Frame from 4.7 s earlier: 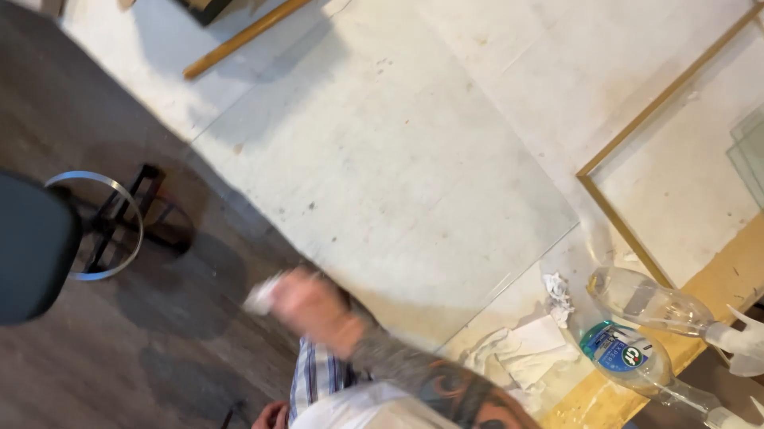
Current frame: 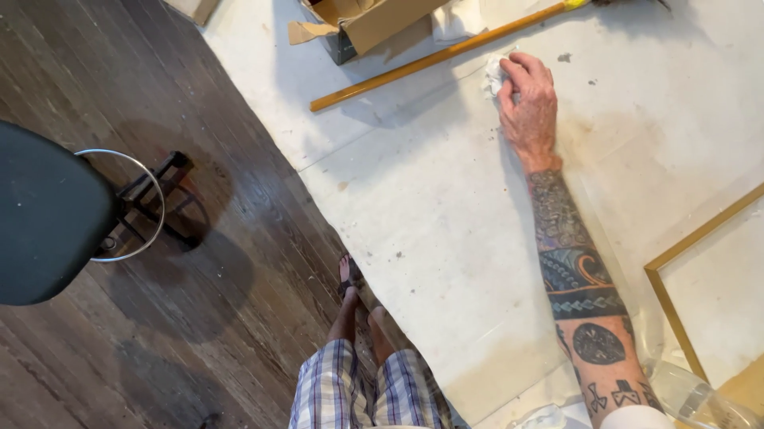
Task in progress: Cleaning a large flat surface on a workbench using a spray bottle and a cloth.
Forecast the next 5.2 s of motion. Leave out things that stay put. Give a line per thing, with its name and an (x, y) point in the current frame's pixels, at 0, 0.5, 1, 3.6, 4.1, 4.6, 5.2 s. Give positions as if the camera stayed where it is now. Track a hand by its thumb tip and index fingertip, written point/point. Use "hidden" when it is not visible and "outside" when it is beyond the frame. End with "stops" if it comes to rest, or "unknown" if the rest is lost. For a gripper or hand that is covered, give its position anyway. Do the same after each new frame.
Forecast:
small crumpled white tissue: (494, 75) (516, 64) (386, 129) (470, 104) (222, 360) (460, 192) (533, 188)
right hand: (511, 84)/(500, 62) (516, 68)/(515, 52) (376, 136)/(381, 141) (490, 94)/(485, 88) (264, 380)/(243, 370) (484, 204)/(484, 214) (554, 209)/(550, 194)

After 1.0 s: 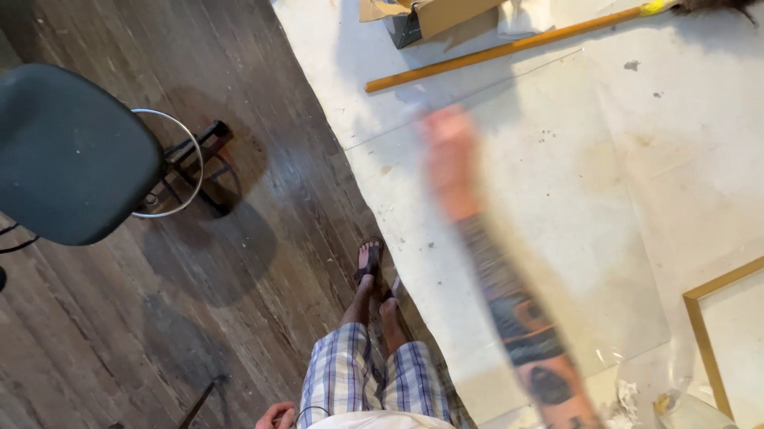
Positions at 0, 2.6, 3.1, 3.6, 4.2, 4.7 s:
small crumpled white tissue: (430, 119) (523, 103) (246, 323) (499, 193) (575, 200) (493, 257)
right hand: (423, 123)/(426, 129) (548, 93)/(543, 85) (284, 347)/(266, 334) (524, 206)/(523, 216) (596, 221)/(594, 205) (531, 307)/(514, 289)

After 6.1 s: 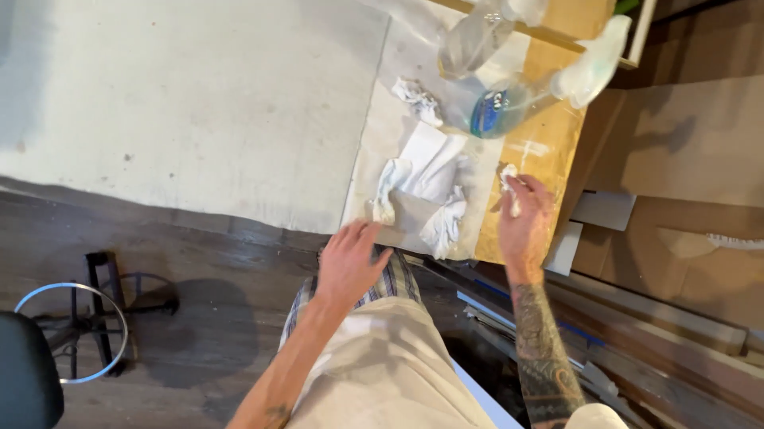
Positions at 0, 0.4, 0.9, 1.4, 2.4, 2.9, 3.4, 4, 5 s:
folded white paper towel: (427, 161) (425, 155) (406, 154) (310, 168) (308, 134) (245, 209) (200, 205) (172, 103) (67, 188)
left hand: (391, 251)/(380, 227) (402, 240)/(411, 222) (403, 276)/(408, 264) (278, 359)/(279, 355) (305, 384)/(308, 384) (305, 375)/(309, 371) (299, 383)/(303, 378) (293, 385)/(297, 381) (237, 390)/(242, 387)
right hand: (505, 192)/(506, 179) (427, 162)/(441, 147) (423, 147)/(417, 130) (319, 175)/(302, 165) (325, 143)/(302, 135) (249, 210)/(250, 207) (198, 233)/(194, 204) (191, 107)/(167, 99) (81, 186)/(64, 182)

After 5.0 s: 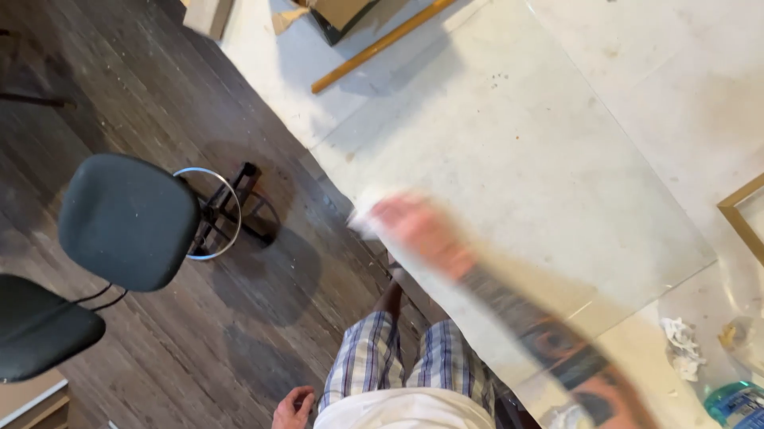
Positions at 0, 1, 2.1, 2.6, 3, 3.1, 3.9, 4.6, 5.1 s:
folded white paper towel: (370, 212) (263, 194) (484, 40) (532, 11) (463, 110) (558, 85) (485, 268) (417, 391) outside
right hand: (381, 219)/(372, 207) (295, 205)/(280, 202) (489, 22)/(486, 22) (544, 5)/outside (473, 137)/(461, 122) (563, 95)/(559, 81) (489, 290)/(471, 274) (445, 406)/(429, 400) outside

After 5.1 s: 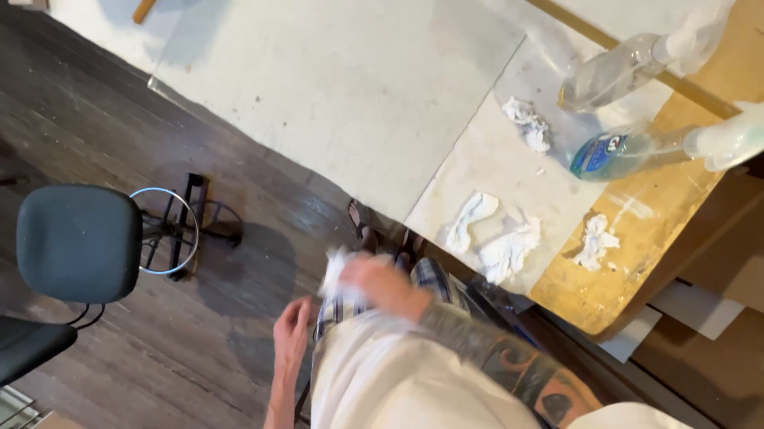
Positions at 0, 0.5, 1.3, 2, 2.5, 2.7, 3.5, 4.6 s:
folded white paper towel: (338, 273) (374, 264) (276, 313) (272, 307) (272, 312) (277, 317) (290, 316) (281, 353)
Cif spray bottle with blue label: (645, 151) (645, 151) (532, 134) (447, 72) (425, 112) (415, 154) (552, 179) (685, 248)
left hand: (307, 303)/(313, 304) (370, 272)/(377, 267) (281, 301)/(280, 292) (270, 299)/(265, 304) (271, 303)/(270, 299) (277, 305)/(276, 302) (293, 308)/(288, 306) (292, 345)/(284, 349)
right hand: (363, 286)/(338, 288) (388, 293)/(382, 263) (496, 86)/(495, 87) (384, 5)/(378, 4) (351, 74)/(339, 64) (337, 130)/(335, 124) (519, 151)/(514, 138) (718, 240)/(718, 251)

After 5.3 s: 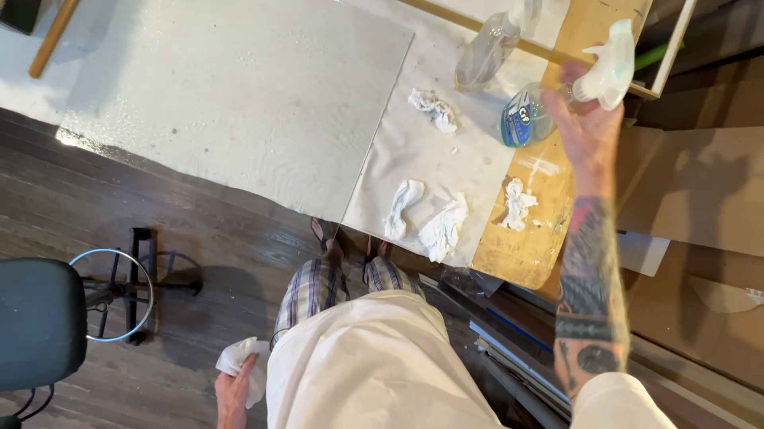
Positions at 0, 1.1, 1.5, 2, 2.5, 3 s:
folded white paper towel: (243, 363) (245, 376) (262, 399) (288, 422) outside (300, 427)
Cif spray bottle with blue label: (555, 101) (535, 102) stops
twisted white cloth with blue stain: (402, 207) (386, 9) (367, 27) (311, 174) (339, 34) (270, 136)
left hand: (254, 353)/(245, 358) (253, 370)/(241, 370) (265, 394)/(259, 399) (291, 411)/(285, 423) (292, 405)/(287, 415) (307, 419)/outside
right hand: (544, 94)/(587, 61) (396, 26)/(391, 9) (385, 30)/(370, 17) (321, 176)/(316, 169) (344, 40)/(342, 35) (294, 138)/(278, 133)

